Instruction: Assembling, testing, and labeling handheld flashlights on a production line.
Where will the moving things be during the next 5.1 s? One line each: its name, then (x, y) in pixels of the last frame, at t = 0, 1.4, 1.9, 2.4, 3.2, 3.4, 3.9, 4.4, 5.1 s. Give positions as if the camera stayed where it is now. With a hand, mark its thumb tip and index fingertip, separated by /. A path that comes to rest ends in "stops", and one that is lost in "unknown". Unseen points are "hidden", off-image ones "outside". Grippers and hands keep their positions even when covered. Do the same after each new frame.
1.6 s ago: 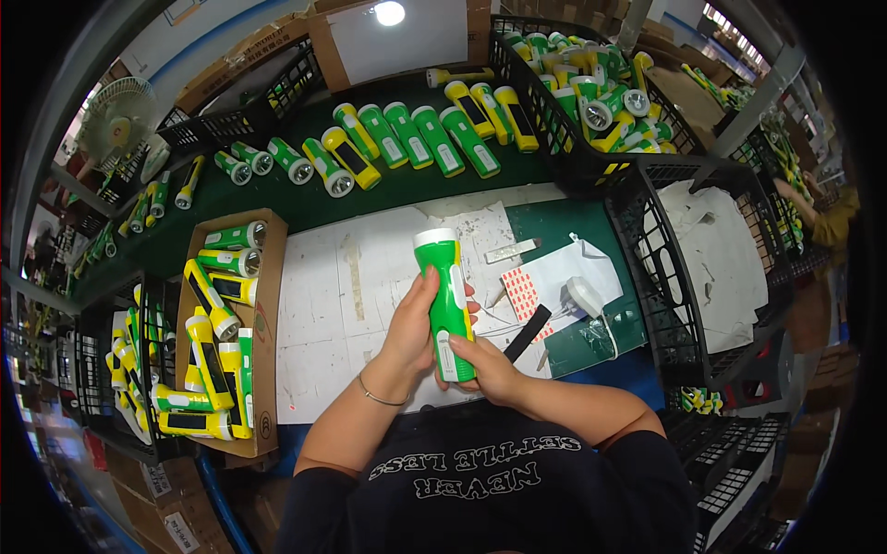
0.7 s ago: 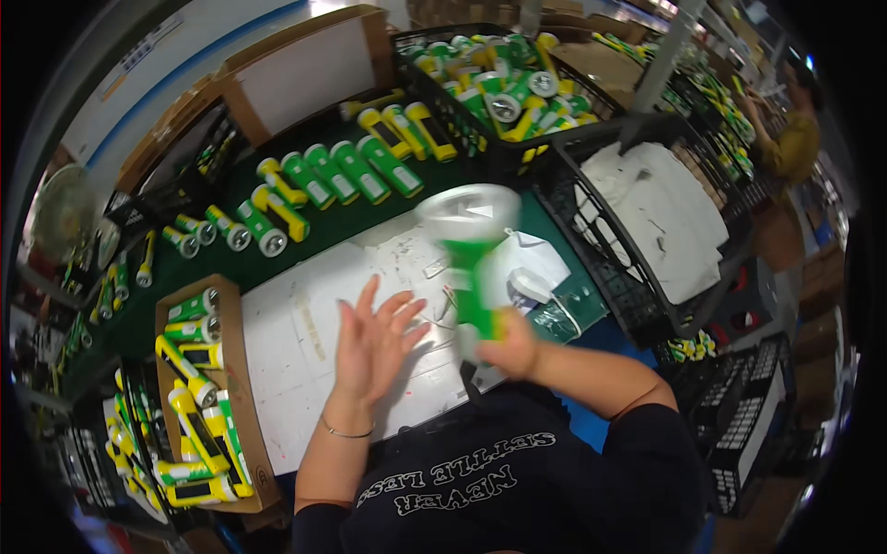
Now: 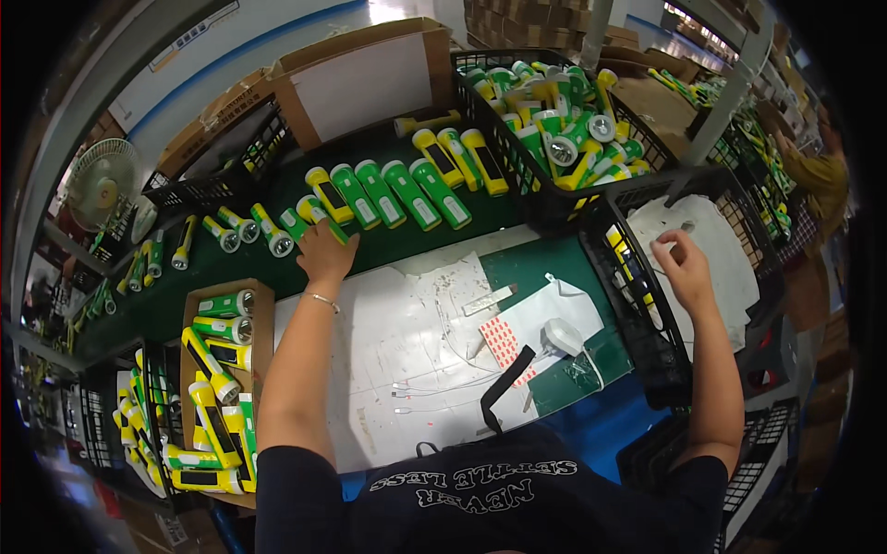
green and yellow flashlight: (322, 219) (374, 322) (408, 373) (409, 370) (400, 373) (384, 368) (399, 378) (402, 382) (388, 354)
thin metal pick tool: hidden (496, 344) (472, 356) (464, 389) (448, 443) (444, 456) hidden hidden (440, 324)
left hand: (352, 239)/(322, 219) (350, 313)/(376, 303) (392, 342)/(423, 341) (398, 340)/(418, 338) (398, 351)/(415, 335) (370, 337)/(397, 328) (429, 376)/(416, 342) (382, 416)/(378, 386) (413, 368)/(394, 340)
right hand: (651, 251)/(659, 248) (512, 344)/(514, 339) (479, 367)/(470, 377) (460, 388)/(465, 391) (453, 432)/(465, 426) (447, 447)/(461, 440) (456, 354)/(465, 337) (465, 388)/(447, 334) (420, 348)/(422, 344)

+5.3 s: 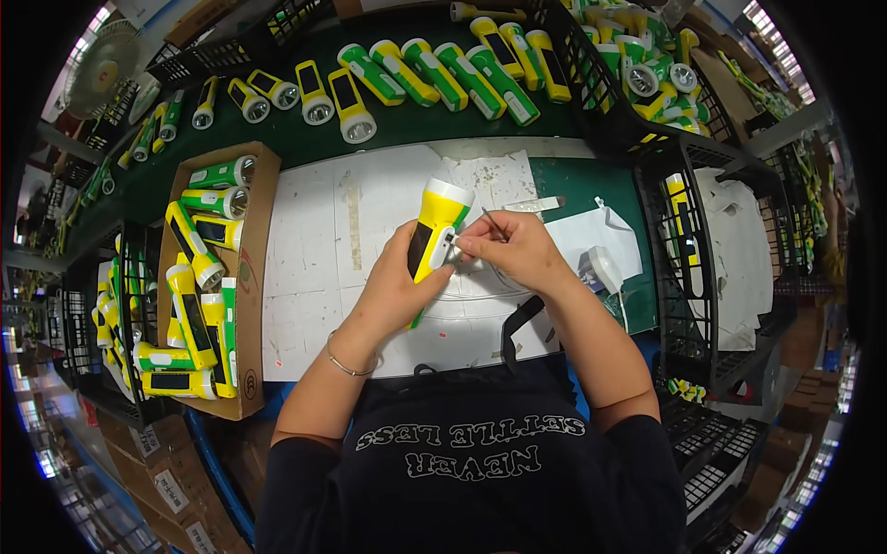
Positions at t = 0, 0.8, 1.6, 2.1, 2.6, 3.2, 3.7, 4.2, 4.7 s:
green and yellow flashlight: (434, 247) (437, 249) (743, 217) hidden hidden (696, 263) stops
green and yellow flashlight: (503, 86) (503, 86) (503, 86) (503, 86) (537, 89) (439, 250) (442, 261) (420, 252) (460, 279)
white charging cable: (482, 266) (476, 269) (469, 278) (469, 278) (469, 278) (469, 278) (469, 278) (469, 278) hidden
left hand: (446, 274)/(424, 231) (441, 281)/(418, 229) outside unknown
right hand: (460, 247)/(460, 247) (460, 259)/(464, 260) (739, 237)/(747, 265) (565, 111)/(582, 101) (559, 114)/(566, 136) (470, 313)/(477, 299) (480, 300)/(487, 294) (452, 388)/(472, 375) (487, 285)/(491, 235)

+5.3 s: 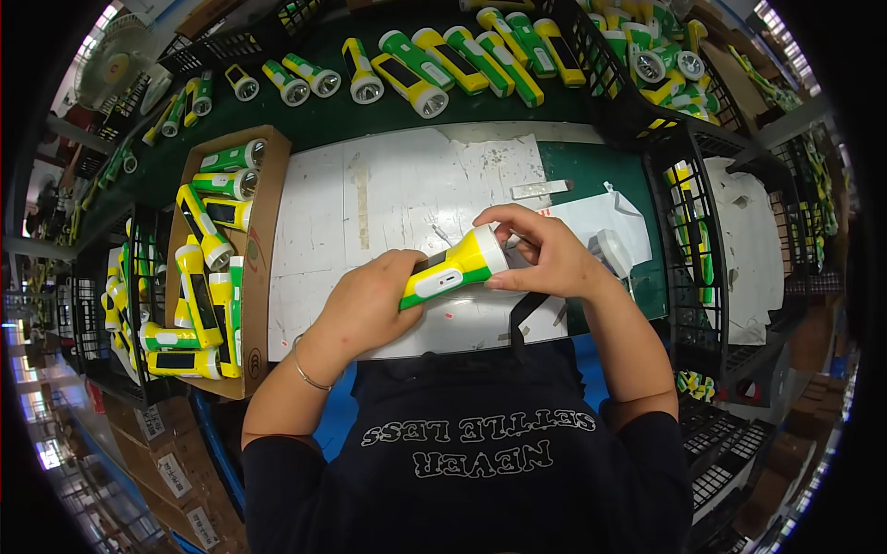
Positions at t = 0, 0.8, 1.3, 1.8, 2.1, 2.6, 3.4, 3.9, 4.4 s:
green and yellow flashlight: (453, 267) (411, 257) (432, 253) (441, 237) (487, 203) (712, 218) stops
green and yellow flashlight: (410, 86) (410, 86) (410, 86) (410, 86) (410, 86) (420, 94) (454, 177) (448, 210) (448, 220)
thin metal pick tool: hidden (461, 237) (485, 241) (487, 246) hidden hidden hidden hidden hidden
left hand: (417, 304)/(418, 267) (426, 275)/(412, 235) (448, 268)/(433, 229) (442, 261)/(423, 211) (494, 216)/(493, 175) (429, 114)/(449, 95) (441, 147)/(459, 149) (441, 174)/(461, 187) (449, 188)/(457, 190)
right hand: (494, 293)/(479, 226) (457, 247)/(462, 239) (470, 251)/(471, 250) (468, 254)/(475, 261) (471, 283)/(470, 253) (707, 244)/(721, 262) (451, 243)/(478, 219) (494, 246)/(497, 249) (481, 264)/(492, 264)

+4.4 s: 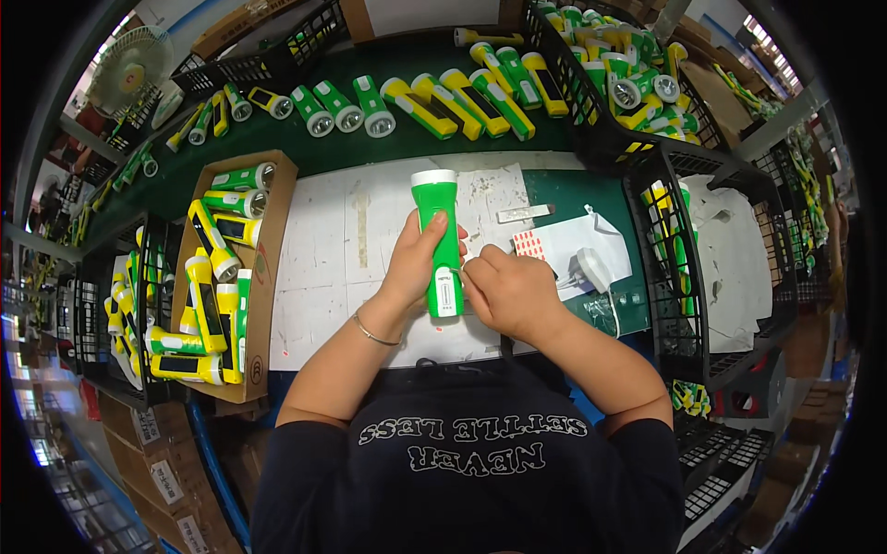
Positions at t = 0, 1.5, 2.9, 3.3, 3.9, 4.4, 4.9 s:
green and yellow flashlight: (441, 245) (428, 255) (439, 230) (440, 230) (433, 249) (393, 224) (715, 228)
white charging cable: hidden hidden (465, 244) (463, 243) (464, 252) (456, 260) (456, 260)
left hand: (440, 213)/(447, 215) (402, 298)/(397, 267) (413, 269)/(402, 231) (421, 270)/(412, 232) (444, 279)/(423, 231) (415, 228)/(398, 205) (435, 151)/(412, 114)
right hand: (468, 281)/(477, 281) (453, 263)/(451, 214) (457, 242)/(460, 253) (458, 243)/(460, 254) (455, 263)/(464, 270) (448, 284)/(459, 250) (709, 252)/(728, 274)

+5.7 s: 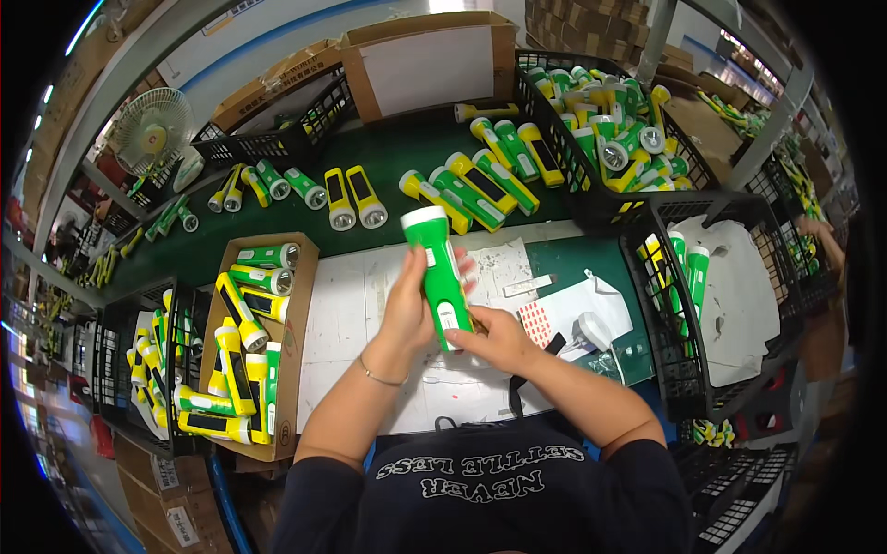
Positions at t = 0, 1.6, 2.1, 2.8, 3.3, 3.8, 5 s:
green and yellow flashlight: (439, 277) (451, 331) (459, 352) (415, 341) (434, 315) (402, 299) (787, 246)
green and yellow flashlight: (435, 199) (435, 199) (435, 199) (435, 199) (435, 199) (435, 199) (439, 230)
white charging cable: (464, 338) (464, 338) (464, 338) (454, 313) (459, 330) (460, 346) (486, 339)
thin metal pick tool: hidden hidden hidden (464, 308) (478, 319) hidden hidden
left hand: (421, 249)/(441, 244) (455, 313)/(456, 304) (435, 384)/(430, 354) (435, 356)/(418, 327) (450, 339)/(428, 302) (428, 316)/(402, 289) (433, 241)/(434, 213)
right hand: (444, 344)/(446, 328) (456, 365)/(483, 363) (496, 367)/(483, 316) (455, 318)/(460, 310) (458, 331)/(463, 330) (460, 349)/(467, 340) (760, 273)/(763, 267)

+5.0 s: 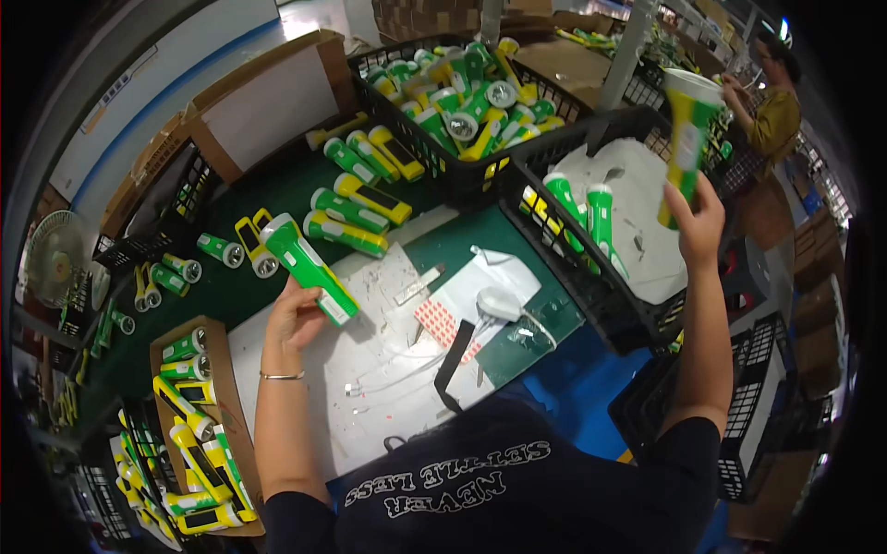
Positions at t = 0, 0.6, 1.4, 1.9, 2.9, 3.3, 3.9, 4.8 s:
green and yellow flashlight: (686, 145) (587, 190) (598, 216) stops
green and yellow flashlight: (309, 270) (349, 349) (344, 361) (315, 360) (348, 381) (328, 383) (333, 359) (340, 363)
white charging cable: (395, 357) (395, 357) (395, 357) (395, 357) (395, 357) (379, 340) (375, 355) (377, 356)
left hand: (309, 282)/(306, 252) (326, 321)/(353, 318) (333, 331)/(350, 329) (292, 337)/(317, 324) (342, 422)/(330, 395) (353, 390)/(330, 362) (358, 375)/(319, 343) (363, 376)/(327, 345)
right hand: (662, 185)/(665, 178) (609, 221)/(628, 200) (392, 376)/(391, 364) (413, 448)/(420, 436) (394, 376)/(367, 330) (366, 337)/(375, 317) (366, 365)/(374, 361) (367, 361)/(377, 362)

